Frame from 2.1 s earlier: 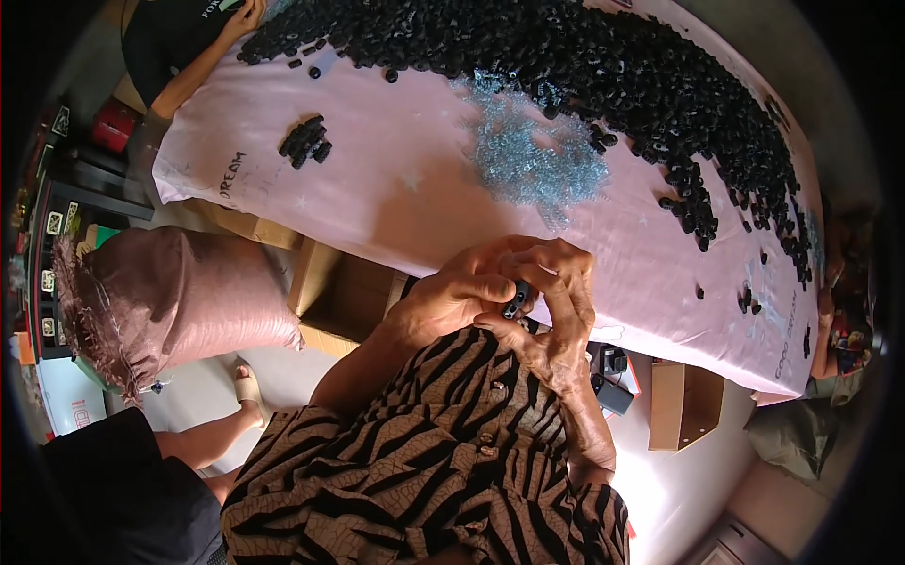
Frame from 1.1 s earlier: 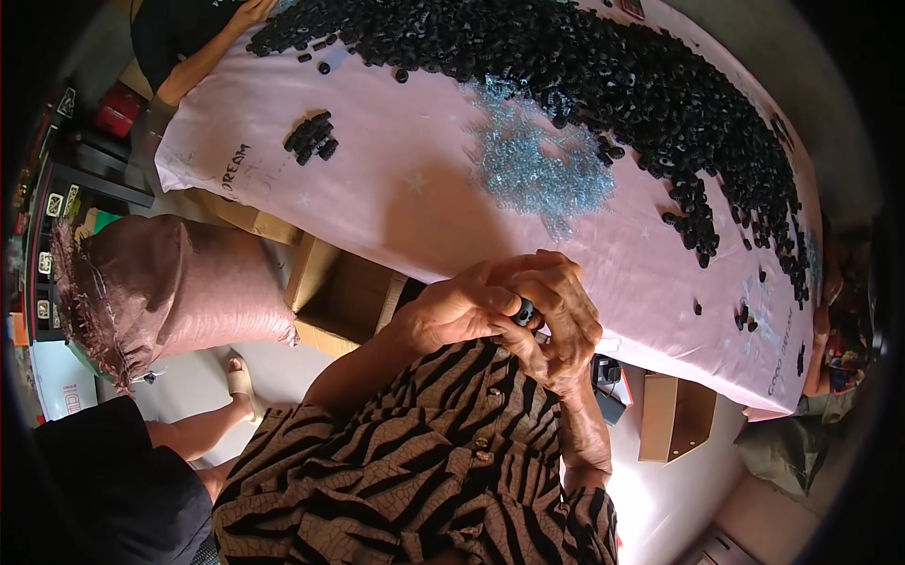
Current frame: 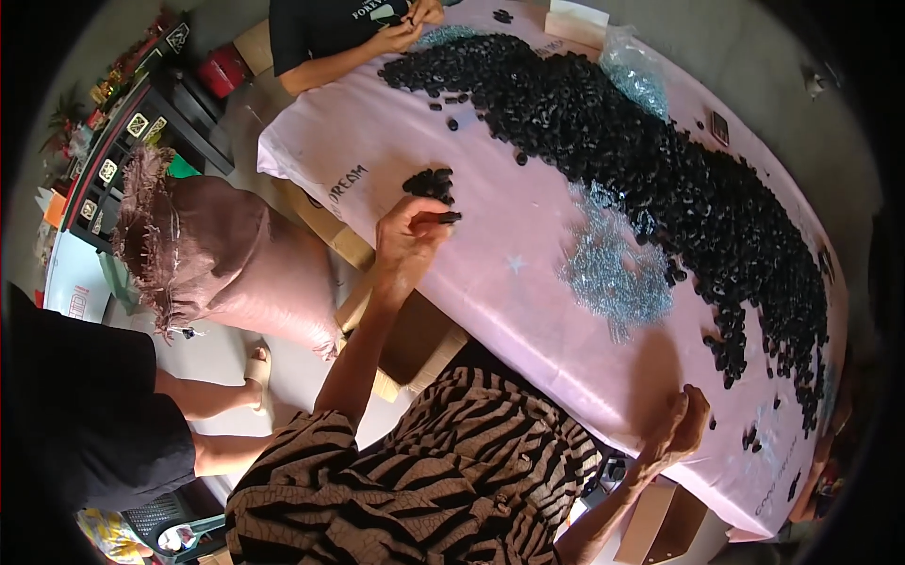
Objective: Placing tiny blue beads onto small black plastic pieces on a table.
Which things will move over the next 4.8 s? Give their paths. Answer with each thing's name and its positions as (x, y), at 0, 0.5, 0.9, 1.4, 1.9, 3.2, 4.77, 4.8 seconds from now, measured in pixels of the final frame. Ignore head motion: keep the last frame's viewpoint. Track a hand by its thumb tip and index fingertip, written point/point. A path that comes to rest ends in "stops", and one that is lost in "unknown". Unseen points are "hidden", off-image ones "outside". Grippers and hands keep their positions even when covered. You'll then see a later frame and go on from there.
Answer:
small black plastic clip: (447, 218) (455, 199) stops
left hand: (456, 229)/(455, 214) (439, 217)/(435, 203) (576, 320)/(584, 315) (587, 346)/(588, 339) (586, 346)/(589, 343) (582, 354)/(584, 348) (606, 332)/(628, 316) (605, 331)/(627, 316)
right hand: (687, 399)/(689, 392) (676, 395)/(679, 387) (653, 391)/(656, 384) (692, 376)/(696, 368) (701, 267)/(695, 255) (683, 292)/(683, 282) (622, 336)/(632, 328) (624, 337)/(631, 329)

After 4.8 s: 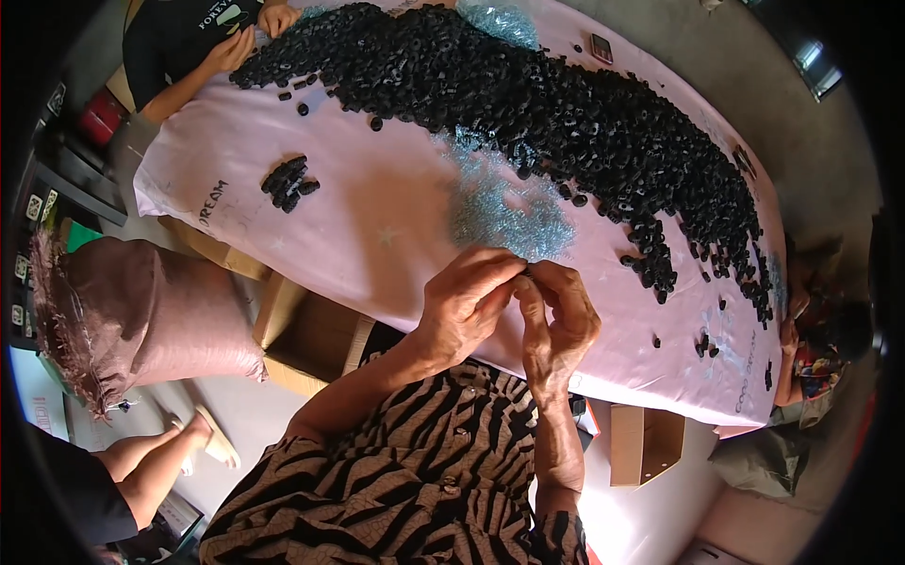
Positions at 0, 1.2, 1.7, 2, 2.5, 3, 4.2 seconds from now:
small black plastic piece: (525, 271) (497, 300) (499, 315) (499, 331) (508, 353) (510, 346) (471, 291)
left hand: (502, 281)/(521, 260) (481, 308)/(498, 286) (489, 324)/(503, 295) (488, 339)/(505, 313) (496, 363)/(514, 340) (497, 356)/(512, 337) (462, 301)/(469, 283)
right hand: (523, 283)/(530, 272) (525, 314)/(525, 302) (510, 326)/(517, 313) (515, 346)/(519, 331) (518, 363)/(526, 347) (519, 351)/(525, 339) (596, 189)/(581, 182)

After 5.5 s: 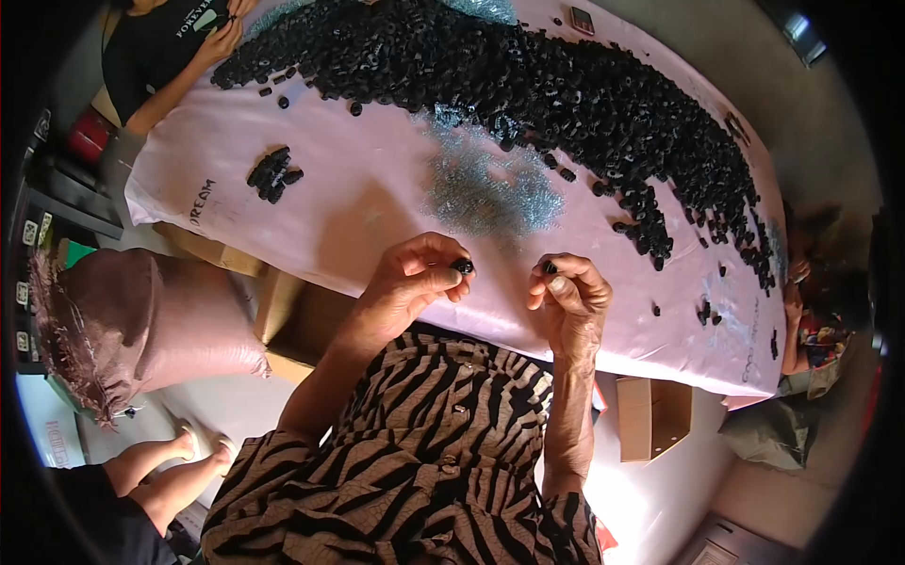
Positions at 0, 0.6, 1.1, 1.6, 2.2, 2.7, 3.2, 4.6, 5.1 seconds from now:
small black plastic piece: (462, 266) (495, 286) (485, 282) (473, 269) (470, 280) (471, 286) (476, 296) (479, 304) (481, 308)
small black plastic piece: (549, 267) (518, 289) (502, 291) (513, 291) (498, 300) (501, 302) (493, 307) (492, 312) (488, 315)
left hand: (455, 277)/(462, 258) (486, 294)/(495, 273) (474, 291)/(483, 270) (461, 283)/(471, 256) (459, 294)/(471, 266) (464, 300)/(473, 273) (467, 306)/(471, 282) (469, 313)/(475, 292) (472, 315)/(481, 295)
right hand: (554, 278)/(552, 263) (516, 297)/(528, 282) (502, 305)/(513, 286) (513, 303)/(515, 287) (500, 312)/(505, 298) (511, 313)/(510, 295) (501, 317)/(503, 304) (491, 327)/(505, 312) (492, 330)/(501, 317)

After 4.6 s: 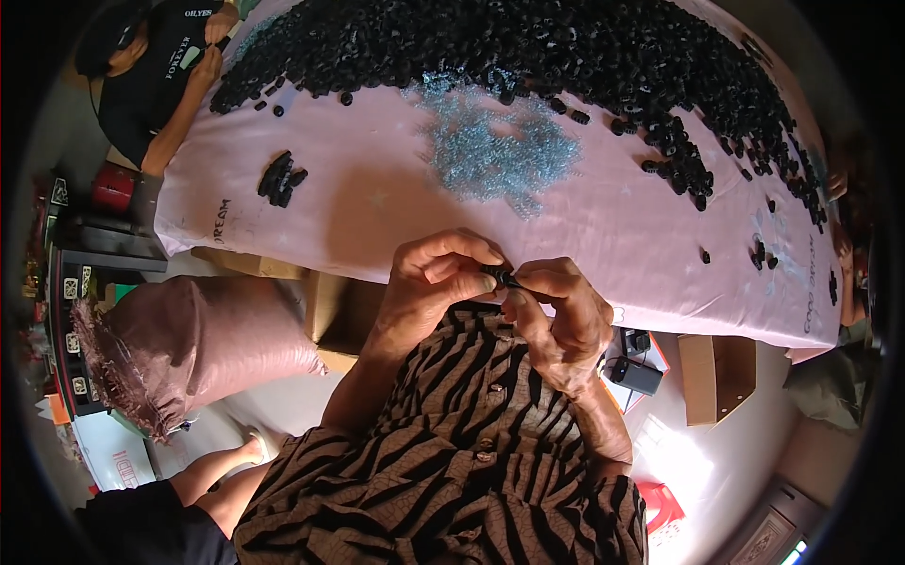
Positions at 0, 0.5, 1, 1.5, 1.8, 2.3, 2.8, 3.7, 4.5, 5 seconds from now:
small black plastic piece: (495, 274) (498, 278) (507, 281) (502, 271) (498, 288) (505, 293) (512, 297) (518, 317) (305, 166) hidden
small black plastic piece: (511, 281) (508, 285) (514, 286) (513, 277) (504, 298) (511, 300) (518, 303) (524, 321) (311, 161) hidden
left hand: (487, 284)/(488, 261) (490, 287)/(495, 264) (499, 285)/(506, 266) (493, 272)/(500, 254) (488, 279)/(503, 263) (493, 306)/(507, 250) (505, 293)/(516, 248) (502, 314)/(550, 269) (316, 170)/(307, 163) (312, 160)/(308, 159)
right hand: (514, 297)/(524, 279) (517, 301)/(522, 285) (526, 301)/(525, 289) (518, 288)/(517, 266) (497, 321)/(517, 260) (478, 344)/(493, 288) (484, 323)/(511, 277) (487, 327)/(518, 298) (626, 243)/(635, 230) (623, 244)/(626, 235)

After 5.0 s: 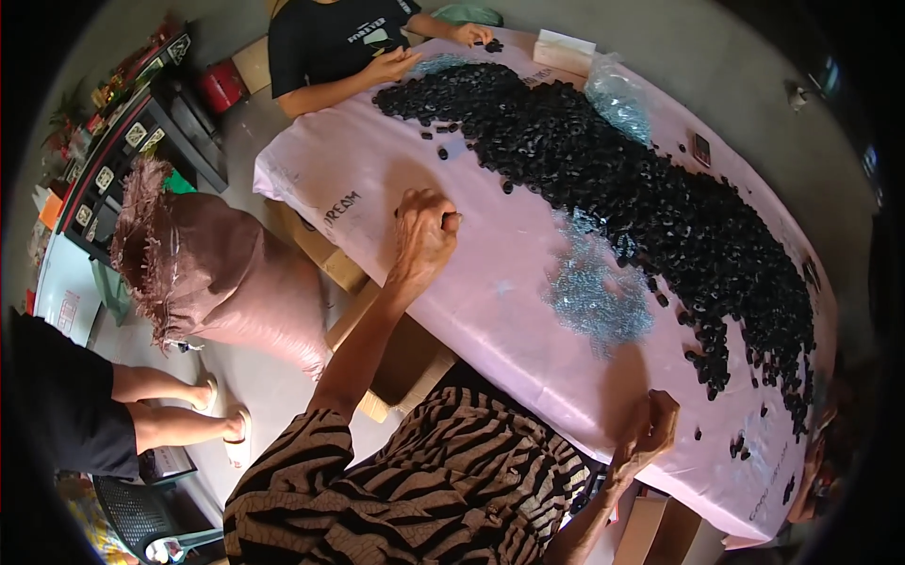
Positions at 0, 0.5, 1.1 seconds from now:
left hand: (452, 218)/(451, 215) (575, 345)/(577, 341) (572, 341)/(574, 339)
right hand: (648, 401)/(652, 395) (661, 377)/(661, 373) (666, 272)/(661, 264)

